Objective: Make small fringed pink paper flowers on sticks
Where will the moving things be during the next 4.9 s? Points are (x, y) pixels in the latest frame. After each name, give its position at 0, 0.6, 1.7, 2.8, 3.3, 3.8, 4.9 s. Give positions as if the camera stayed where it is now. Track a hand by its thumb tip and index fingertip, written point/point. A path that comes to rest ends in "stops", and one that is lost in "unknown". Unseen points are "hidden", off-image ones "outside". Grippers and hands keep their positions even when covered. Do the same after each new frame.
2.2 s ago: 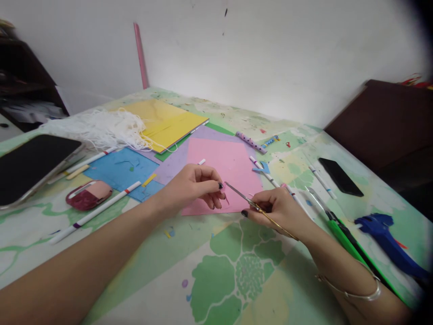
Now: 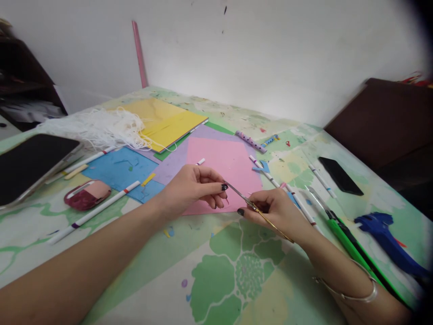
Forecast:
gold-handled scissors: (254, 208) (256, 204) (256, 206) (256, 207) (259, 199) (248, 207) (252, 208)
small pink paper piece: (225, 183) (225, 184) (223, 183) (223, 185) (225, 189) (234, 209) (219, 177)
left hand: (227, 188)/(228, 187) (227, 187)/(226, 187) (225, 187)/(223, 185) (226, 190)/(224, 188) (229, 195)/(227, 189) (233, 214)/(236, 207) (219, 175)/(216, 168)
right hand: (242, 212)/(263, 217) (244, 209)/(264, 215) (243, 215)/(264, 218) (242, 215)/(265, 218) (243, 204)/(249, 210) (238, 216)/(236, 214) (238, 212)/(256, 219)

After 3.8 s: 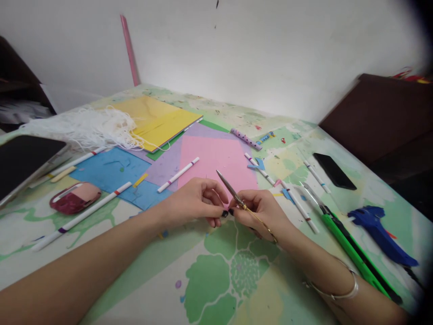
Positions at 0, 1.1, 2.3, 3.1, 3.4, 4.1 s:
small pink paper piece: (228, 208) (212, 175) (214, 178) (214, 178) (213, 180) (213, 183)
left hand: (227, 213)/(230, 206) (212, 173)/(209, 166) (214, 174)/(210, 170) (214, 174)/(210, 170) (213, 176)/(211, 172) (213, 180)/(211, 174)
right hand: (232, 214)/(230, 213) (232, 210)/(250, 217) (230, 210)/(248, 217) (230, 210)/(250, 217) (233, 212)/(252, 217) (233, 215)/(255, 218)

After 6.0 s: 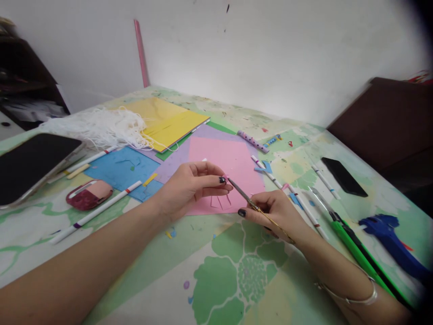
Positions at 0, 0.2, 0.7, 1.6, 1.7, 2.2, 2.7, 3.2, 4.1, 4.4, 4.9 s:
gold-handled scissors: (255, 208) (255, 208) (254, 207) (252, 208) (252, 208) (254, 206) (253, 202) (257, 199) (252, 206) (247, 208) (247, 207)
small pink paper piece: (227, 180) (226, 179) (226, 177) (228, 181) (229, 181) (229, 181) (237, 203) (240, 202) (233, 189) stops
left hand: (226, 180)/(224, 177) (227, 179)/(224, 177) (226, 178)/(224, 178) (233, 184)/(228, 183) (233, 184)/(228, 183) (231, 182)/(226, 182) (238, 204)/(238, 203) (246, 208)/(239, 198) (236, 189)/(233, 189) stops
right hand: (238, 215)/(261, 220) (238, 215)/(261, 221) (237, 215)/(258, 221) (234, 213)/(255, 221) (234, 212)/(255, 221) (237, 210)/(258, 219) (238, 211)/(240, 207) (243, 205)/(244, 207) (237, 211)/(249, 217) (235, 212)/(249, 222) (235, 210)/(251, 221)

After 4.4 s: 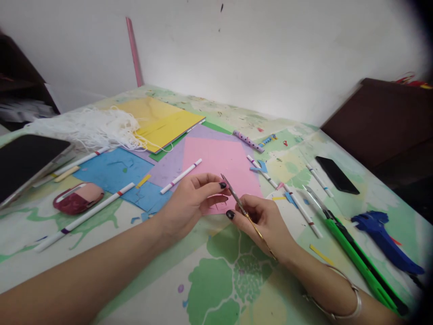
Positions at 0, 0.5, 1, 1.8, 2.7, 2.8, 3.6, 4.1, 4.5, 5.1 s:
left hand: (227, 185)/(226, 185) (230, 187)/(228, 188) (230, 187)/(228, 188) (230, 187)/(229, 188) (226, 185)/(225, 184) (227, 184)/(225, 184) (227, 180)/(222, 179) stops
right hand: (230, 213)/(244, 222) (230, 210)/(246, 222) (229, 210)/(249, 221) stops

